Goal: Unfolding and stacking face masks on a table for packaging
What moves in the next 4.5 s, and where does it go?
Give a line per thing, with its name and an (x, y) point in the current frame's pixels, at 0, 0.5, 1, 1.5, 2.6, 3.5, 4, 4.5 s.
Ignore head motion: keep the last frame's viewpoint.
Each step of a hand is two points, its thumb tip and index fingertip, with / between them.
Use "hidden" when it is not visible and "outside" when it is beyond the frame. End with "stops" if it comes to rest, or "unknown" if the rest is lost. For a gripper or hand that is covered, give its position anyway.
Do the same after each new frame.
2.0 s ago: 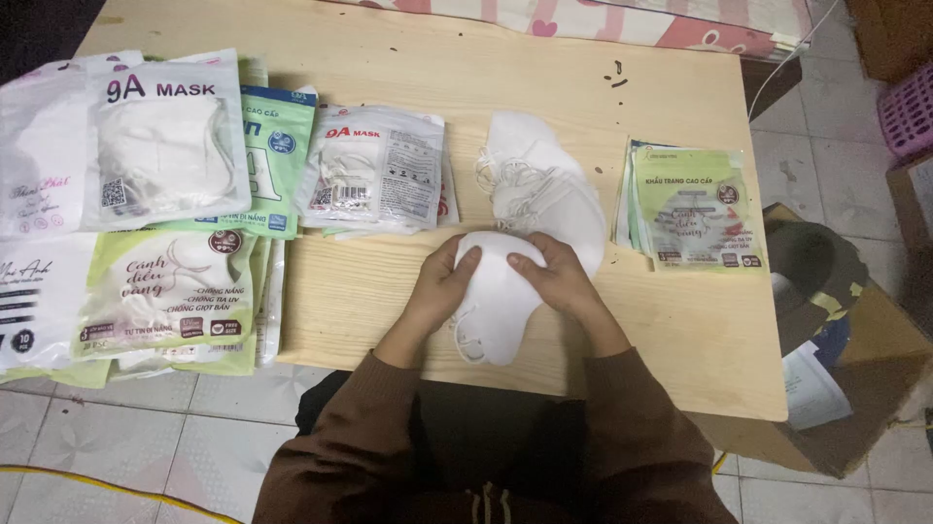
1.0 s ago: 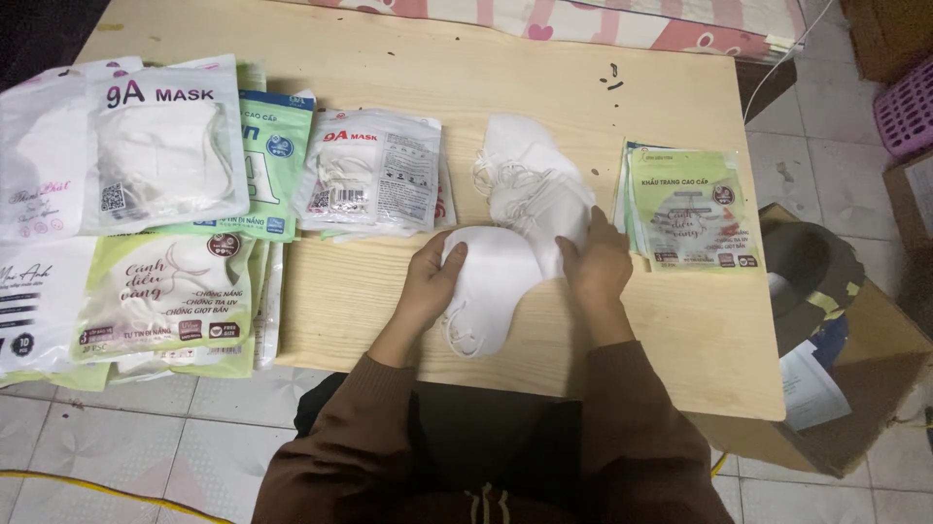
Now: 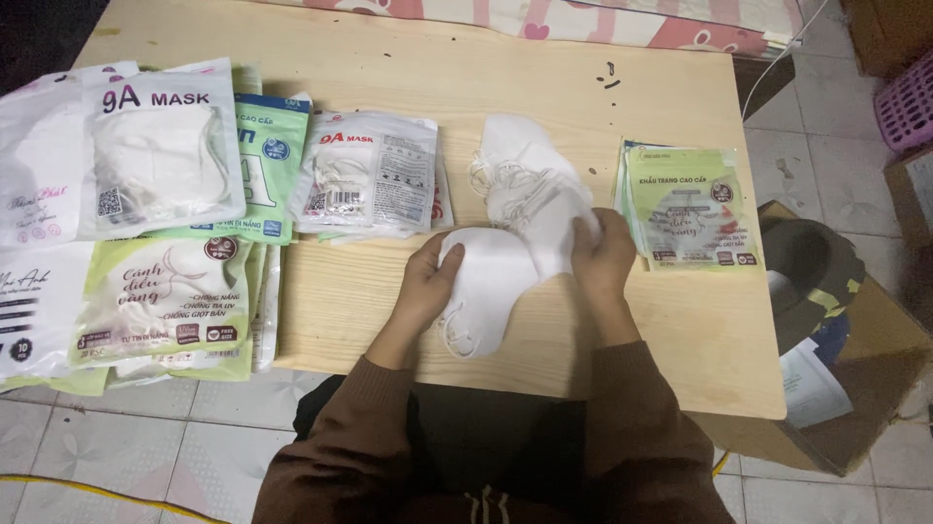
white folded face mask: (555, 229) (559, 249) (497, 300) hidden hidden hidden hidden hidden
white folded face mask: hidden hidden (557, 217) (552, 220) (503, 294) hidden hidden hidden
left hand: (457, 243)/(466, 230) (455, 242)/(464, 229) (469, 249)/(482, 241) stops
right hand: (582, 219)/(591, 210) (594, 221)/(596, 218) (503, 262)/(506, 253) (561, 240)/(602, 208) (515, 253)/(519, 246) (564, 239)/(596, 214) (578, 236)/(594, 214) (598, 213)/(598, 212)

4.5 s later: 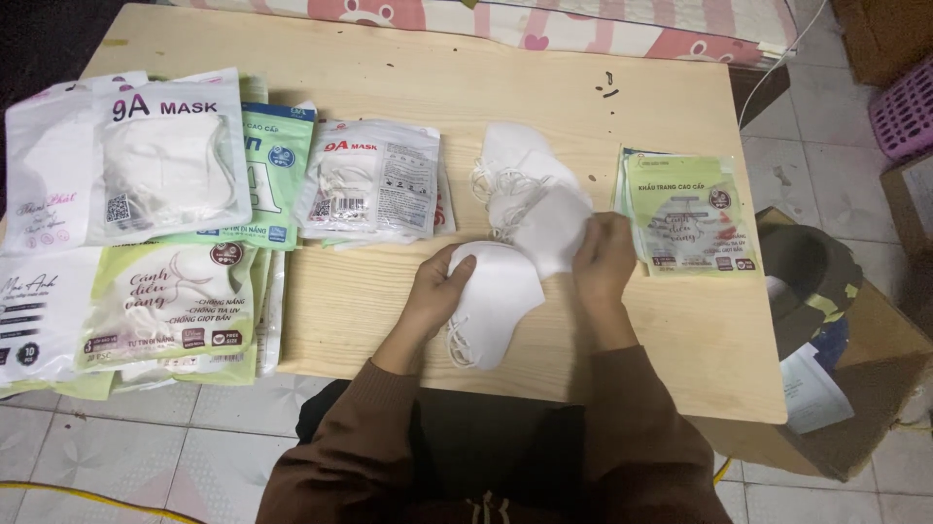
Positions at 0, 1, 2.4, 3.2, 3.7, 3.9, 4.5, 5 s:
white folded face mask: (551, 230) (496, 303) hidden hidden hidden hidden hidden hidden
white folded face mask: hidden (558, 224) (508, 294) hidden hidden hidden hidden hidden
white folded face mask: hidden hidden (554, 222) (554, 222) (547, 229) (550, 230) (508, 294) hidden
left hand: (470, 255)/(478, 245) (476, 259)/(484, 254) (468, 252)/(478, 245) (478, 261)/(484, 248) (479, 260)/(485, 247) (477, 259)/(483, 247) (468, 249)/(478, 243) (468, 257)/(448, 223)
right hand: (596, 220)/(596, 219) (517, 252)/(517, 248) (532, 250)/(531, 240) (566, 245)/(596, 222) (568, 243)/(588, 218) (589, 222)/(591, 218) (526, 257)/(528, 244) (528, 291)/(509, 248)

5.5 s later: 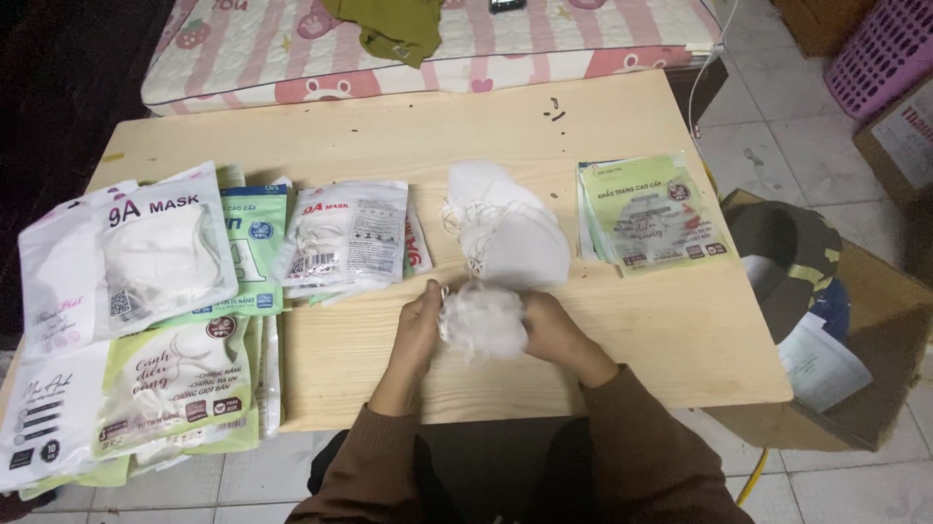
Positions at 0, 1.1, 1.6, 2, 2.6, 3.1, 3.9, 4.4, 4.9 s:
stack of white face masks: (483, 320) (492, 326) (484, 330) (478, 324) (485, 290) (466, 327) (457, 327) stops
left hand: (430, 286)/(451, 296) (442, 295)/(467, 289) (444, 272)/(476, 279) (459, 305)/(461, 290) (453, 291)/(442, 270) (431, 288)/(453, 308) (440, 279)/(475, 293) (441, 283)/(477, 297) (441, 280)/(484, 292)
right hand: (487, 331)/(482, 308) (488, 317)/(483, 288) (495, 311)/(485, 287) (541, 271)/(526, 253) (505, 288)/(512, 269) (462, 326)/(467, 306) (481, 315)/(471, 303) (474, 333)/(464, 303) (473, 342)/(462, 296)

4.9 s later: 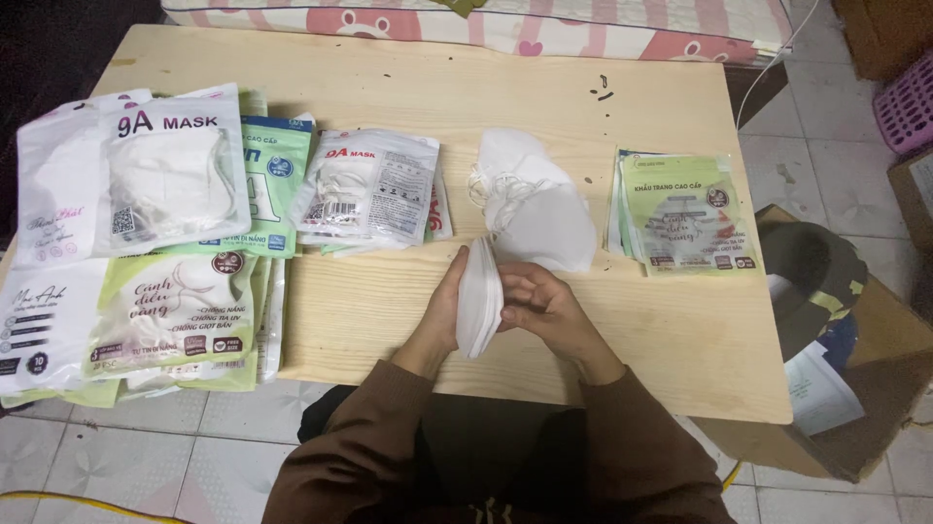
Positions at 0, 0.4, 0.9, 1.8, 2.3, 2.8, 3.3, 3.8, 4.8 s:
right hand: (501, 315)/(496, 266) (505, 306)/(497, 261) (506, 303)/(498, 261) (509, 294)/(505, 264) (515, 286)/(500, 281) (507, 297)/(498, 290) (509, 292)/(499, 289) (512, 289)/(505, 282) (503, 300)/(500, 285)

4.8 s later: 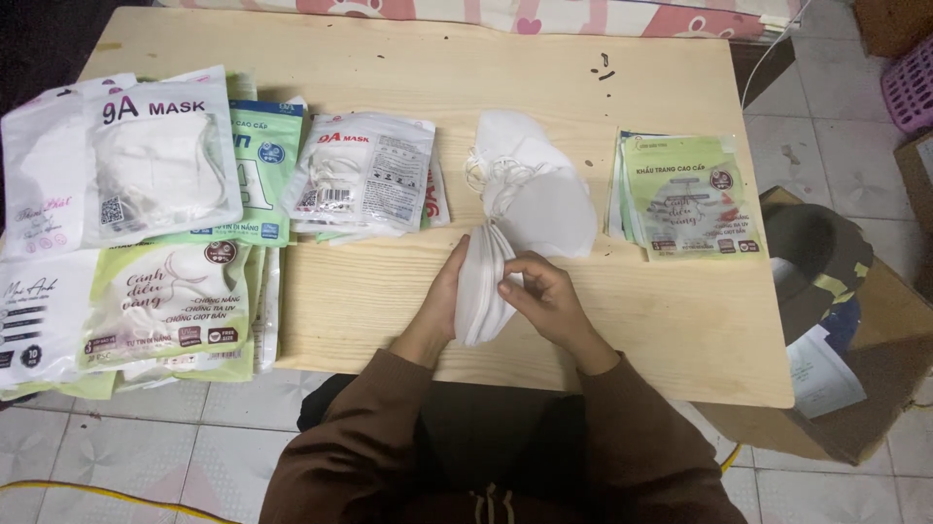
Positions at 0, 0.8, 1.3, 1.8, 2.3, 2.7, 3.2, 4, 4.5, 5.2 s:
right hand: (501, 289)/(498, 274) (506, 281)/(500, 261) (515, 274)/(501, 259) (518, 270)/(506, 259) (507, 275)/(497, 256) (506, 280)/(497, 263) (508, 277)/(497, 251) (511, 276)/(501, 249) (506, 279)/(503, 251) (495, 290)/(498, 249)

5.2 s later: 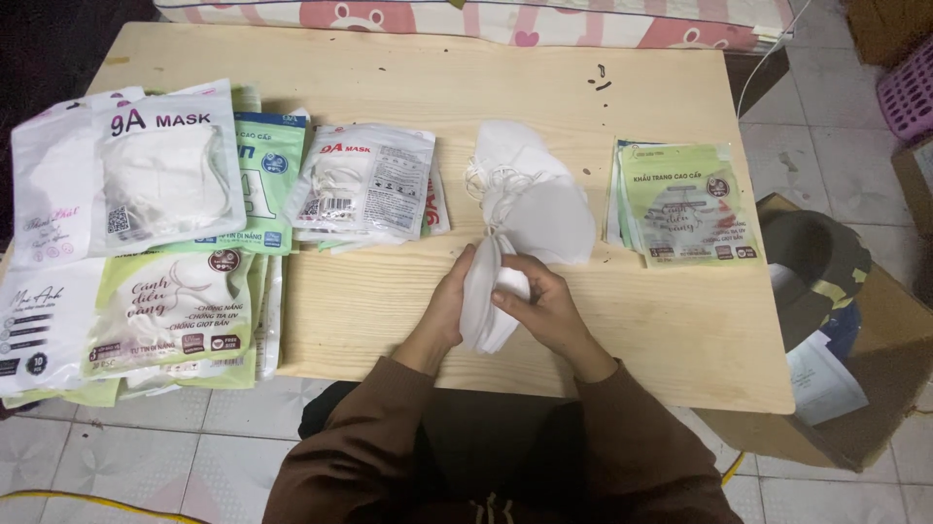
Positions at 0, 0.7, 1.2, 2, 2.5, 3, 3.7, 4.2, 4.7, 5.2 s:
stack of white face masks: (491, 295) (493, 296) (491, 296) (492, 296) (496, 299) (530, 255) (511, 274) (498, 259) (504, 282) (448, 341)
left hand: (477, 244)/(505, 258) (477, 244)/(500, 255) (478, 245)/(507, 257) (477, 244)/(506, 256) (480, 245)/(490, 270) (497, 272)/(502, 285) (510, 304)/(500, 268) (501, 296)/(491, 270) (499, 290)/(480, 253) (417, 206)/(447, 196)
right hand: (493, 297)/(496, 256) (503, 288)/(500, 258) (501, 290)/(499, 256) (503, 290)/(501, 255) (508, 280)/(520, 245) (572, 246)/(586, 237) (515, 301)/(526, 262) (530, 280)/(547, 236) (522, 297)/(522, 274) (480, 366)/(468, 337)

